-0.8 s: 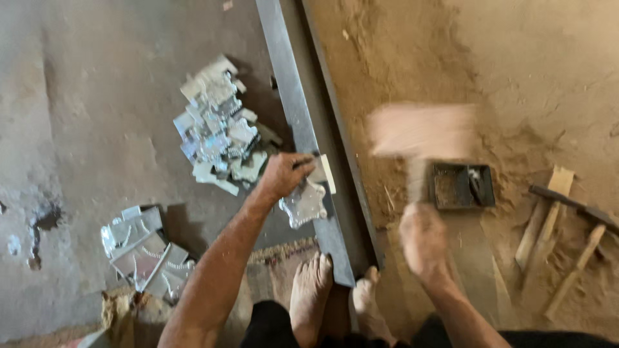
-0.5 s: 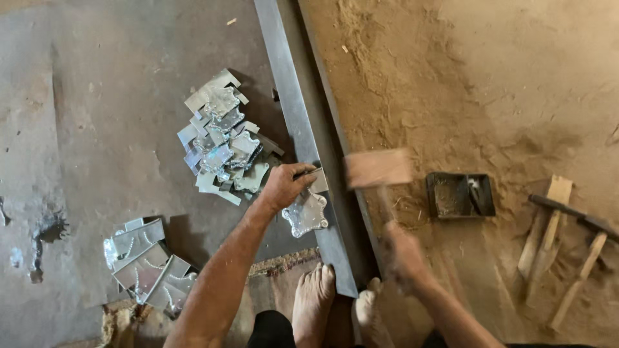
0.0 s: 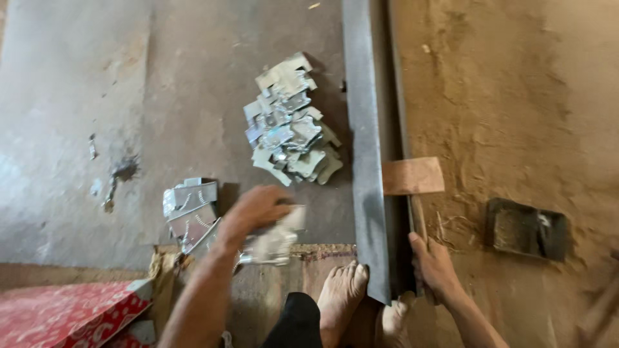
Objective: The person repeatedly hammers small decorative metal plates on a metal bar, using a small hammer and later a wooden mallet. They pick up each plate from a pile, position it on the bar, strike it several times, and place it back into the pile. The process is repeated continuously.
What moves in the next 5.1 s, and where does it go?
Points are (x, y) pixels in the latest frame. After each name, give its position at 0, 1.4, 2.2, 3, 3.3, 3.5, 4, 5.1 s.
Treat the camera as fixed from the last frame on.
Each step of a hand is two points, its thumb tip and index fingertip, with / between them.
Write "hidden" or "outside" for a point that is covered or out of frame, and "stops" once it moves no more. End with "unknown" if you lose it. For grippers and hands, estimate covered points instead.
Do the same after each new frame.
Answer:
wooden mallet: (413, 178) (462, 197) outside (561, 287) (455, 209) (565, 265) (420, 233) (542, 232)
decorative metal plate: (275, 237) (216, 253) stops
decorative metal plate: hidden (290, 238) (410, 275) (356, 225) (355, 222) (354, 223) (353, 223) (365, 260)
left hand: (289, 209)/(289, 207) (264, 200)/(264, 192) (398, 272)/(402, 255) (358, 231)/(365, 226) (359, 229)/(367, 226) (359, 228)/(367, 227) (357, 229)/(362, 225) (374, 230)/(372, 213)
right hand: (415, 237)/(418, 255) (419, 281)/(428, 277) (503, 323)/(521, 330) outside (445, 293)/(447, 291) (484, 306)/(460, 318) (421, 291)/(418, 311) (481, 294)/(459, 305)

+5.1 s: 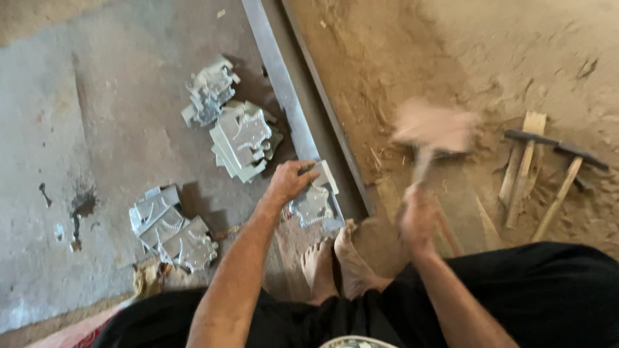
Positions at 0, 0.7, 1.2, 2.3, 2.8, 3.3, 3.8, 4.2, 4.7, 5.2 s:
wooden mallet: (434, 128) (352, 170) (354, 169) (397, 129) (383, 122) (418, 123) (436, 135) (427, 137) (373, 157) (398, 123)
decorative metal plate: (314, 196) (242, 220) (161, 267) stops
decorative metal plate: (246, 132) (246, 132) (241, 127) (361, 193) (335, 179) (292, 172) (295, 170) (298, 170) (296, 156) (312, 191)
left hand: (317, 173)/(313, 162) (252, 190)/(251, 183) (259, 147)/(232, 151) (316, 205)/(329, 195) (325, 193)/(323, 186) (294, 178)/(296, 174) (297, 176)/(301, 174) (298, 175)/(305, 174) (292, 165)/(299, 156) (311, 172)/(306, 159)
right hand: (412, 193)/(401, 210) (366, 217)/(367, 234) (369, 219)/(373, 235) (370, 202)/(369, 205) (373, 202)/(383, 205) (410, 203)/(406, 206) (393, 205)/(394, 209) (390, 203)/(383, 216) (378, 213)/(379, 228) (398, 194)/(399, 206)

